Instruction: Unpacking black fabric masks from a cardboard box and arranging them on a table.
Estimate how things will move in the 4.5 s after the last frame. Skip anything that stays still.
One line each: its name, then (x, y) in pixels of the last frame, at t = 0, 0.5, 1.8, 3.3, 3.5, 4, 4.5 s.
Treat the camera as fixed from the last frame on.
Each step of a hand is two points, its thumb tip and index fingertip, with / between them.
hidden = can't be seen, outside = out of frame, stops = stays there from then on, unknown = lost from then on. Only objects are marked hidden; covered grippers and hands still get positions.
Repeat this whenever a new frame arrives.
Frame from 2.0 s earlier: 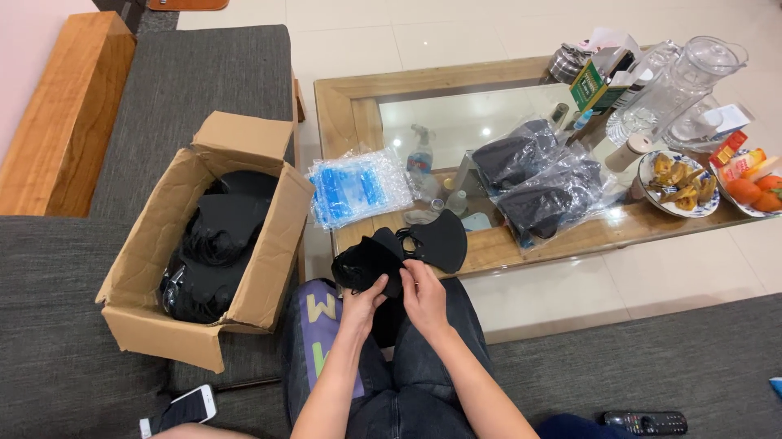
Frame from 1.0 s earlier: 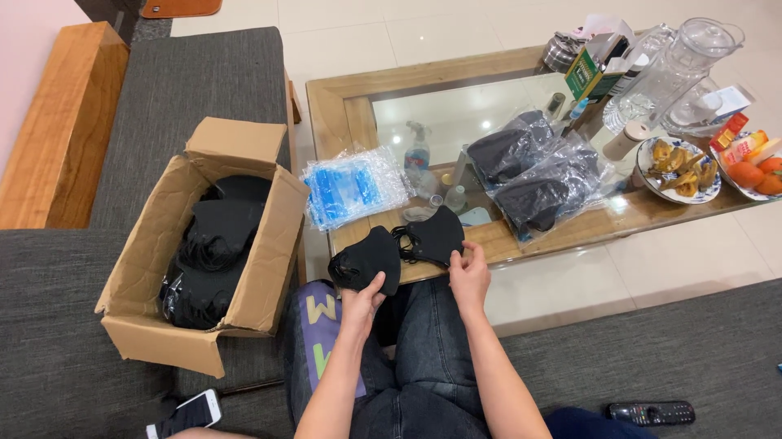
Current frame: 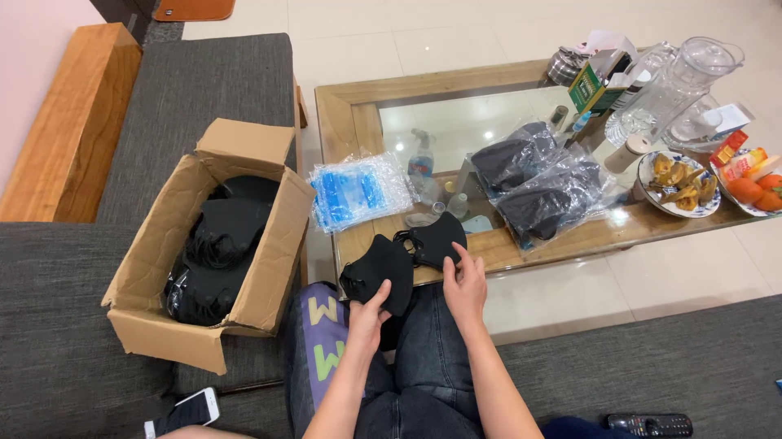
stack of black fabric masks: (378, 273) (393, 281) (366, 268) (373, 268) (381, 277) (383, 291) (397, 303)
black fabric mask: hidden (405, 273) (435, 240) stops
left hand: (392, 276)/(378, 279) (417, 289)/(404, 279) (389, 275)/(366, 274) (388, 275)/(380, 272) (392, 292)/(390, 284) (405, 309)/(396, 291) (409, 321)/(398, 301)
right hand: (449, 260)/(452, 245) (423, 265)/(428, 255) (453, 256)/(453, 252) (424, 267)/(426, 242) (420, 285)/(424, 256) (420, 296)/(428, 264) (432, 294)/(432, 284)

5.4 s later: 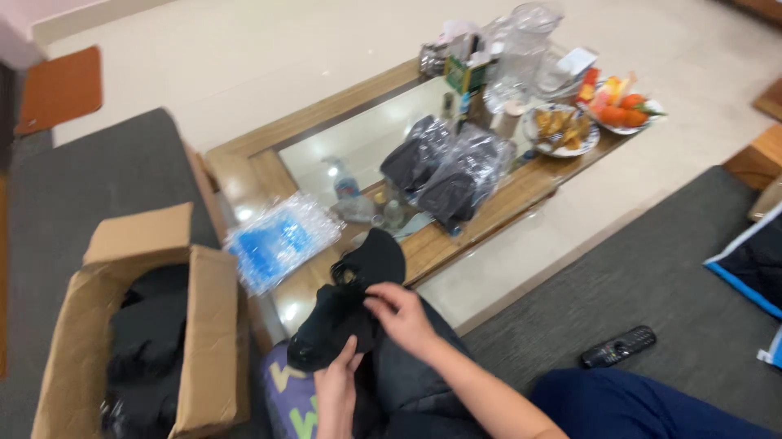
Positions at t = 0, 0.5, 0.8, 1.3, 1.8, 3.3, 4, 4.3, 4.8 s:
black fabric mask: (341, 311) (366, 263) (368, 261) (373, 259) (383, 253) (383, 253) (383, 253) hidden hidden
black fabric mask: hidden hidden hidden hidden hidden (347, 320) (345, 269) (365, 264) (366, 263)
left hand: (355, 339)/(336, 326) (344, 344)/(323, 334) (346, 344)/(324, 334) (348, 341)/(323, 328) (355, 338)/(329, 324) (362, 343)/(343, 326) (341, 340)/(325, 339) (338, 341)/(316, 337) (344, 343)/(317, 334)
right hand: (367, 301)/(365, 292) (389, 268)/(394, 257) (389, 270)/(394, 249) (389, 267)/(391, 251) (360, 318)/(362, 288) (358, 323)/(361, 312) (367, 276)/(371, 277) (380, 268)/(384, 258) (388, 266)/(389, 249)

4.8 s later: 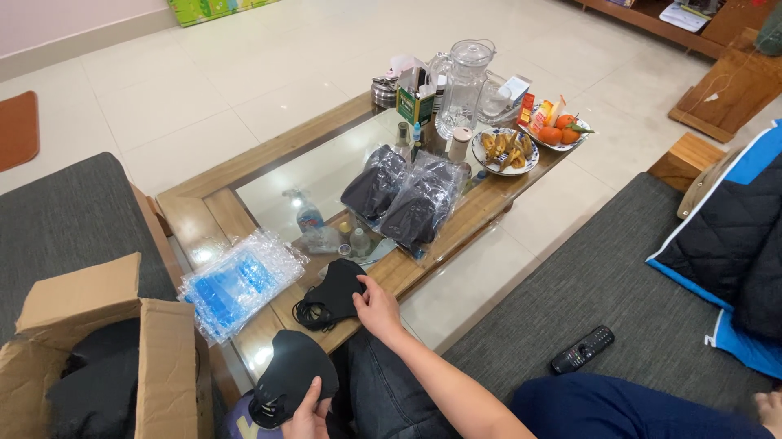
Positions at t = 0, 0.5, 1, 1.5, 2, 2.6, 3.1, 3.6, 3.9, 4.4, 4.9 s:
stack of black fabric masks: (293, 377) (293, 377) (298, 373) (318, 364) (319, 376) (290, 372) (291, 380) (287, 379) (290, 379) (292, 377) (307, 366)
black fabric mask: hidden hidden hidden hidden (326, 367) (298, 359) (301, 344) (331, 292) stops
left hand: (318, 379)/(289, 374) (317, 382)/(286, 372) (320, 379)/(293, 368) (341, 374)/(319, 357) (346, 381)/(321, 362) (317, 371)/(305, 368) (311, 377)/(300, 376) (307, 381)/(288, 376) (310, 380)/(292, 377) (311, 377)/(299, 388) (327, 372)/(311, 364)
right hand: (357, 294)/(357, 277) (358, 293)/(360, 280) (346, 311)/(344, 298) (335, 349)/(332, 313) (336, 348)/(335, 337) (324, 369)/(317, 363) (337, 327)/(333, 321) (356, 298)/(357, 286) (359, 299)/(359, 279) (357, 298)/(357, 282) (333, 359)/(328, 331)

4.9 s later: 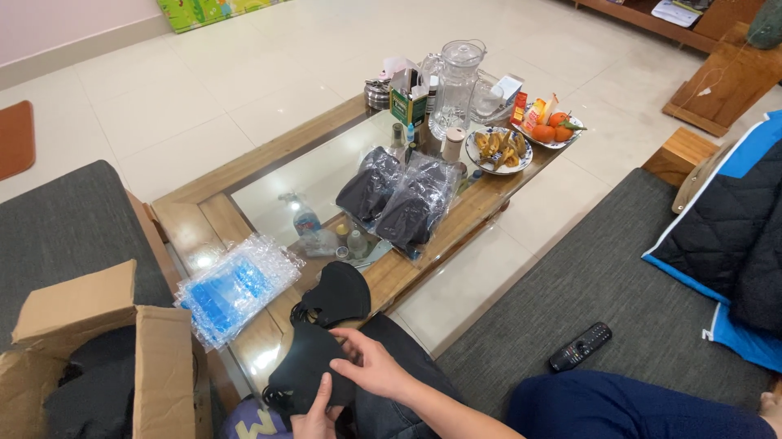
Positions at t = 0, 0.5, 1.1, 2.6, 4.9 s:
stack of black fabric masks: (308, 371) (321, 374) (322, 380) (279, 393) (269, 358)
black fabric mask: hidden hidden (330, 370) (328, 292) (327, 301)
left hand: (328, 376)/(312, 368) (344, 383)/(327, 369) (346, 386)/(335, 376) (301, 398)/(286, 392) (280, 356)/(279, 389)
right hand: (334, 363)/(328, 334) (339, 349)/(335, 312) (339, 348)/(339, 345) (353, 297)/(357, 291) (457, 391)/(465, 354)

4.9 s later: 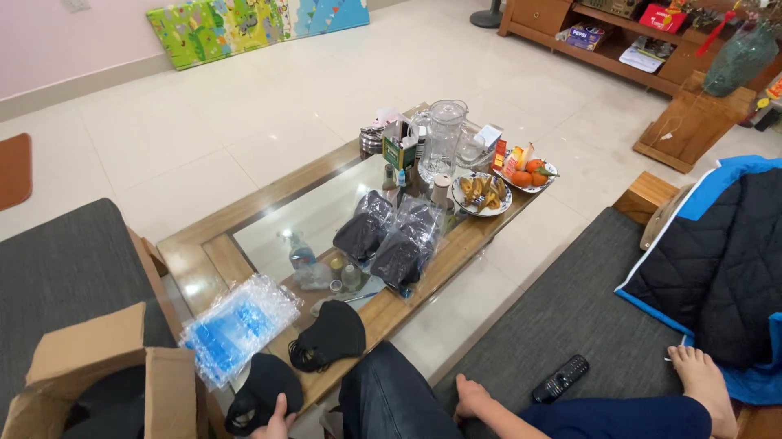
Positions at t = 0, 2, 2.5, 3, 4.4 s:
stack of black fabric masks: (265, 393) hidden (307, 425) (295, 413) (287, 418)
black fabric mask: hidden hidden (307, 422) (298, 395) (308, 336)
right hand: (452, 423)/(459, 384) (322, 396)/(311, 370) (317, 397)/(317, 393) (330, 409)/(329, 402) (334, 334)/(341, 304)

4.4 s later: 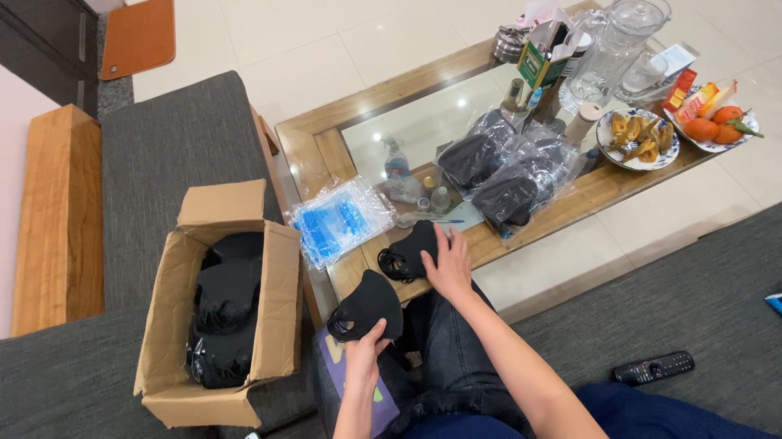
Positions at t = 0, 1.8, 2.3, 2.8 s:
stack of black fabric masks: (367, 309) hidden (390, 285) (383, 297)
black fabric mask: (411, 251) (435, 241) stops
right hand: (423, 251)/(436, 224) (419, 250)/(432, 222) (392, 281)/(390, 253) (395, 274)/(395, 270)

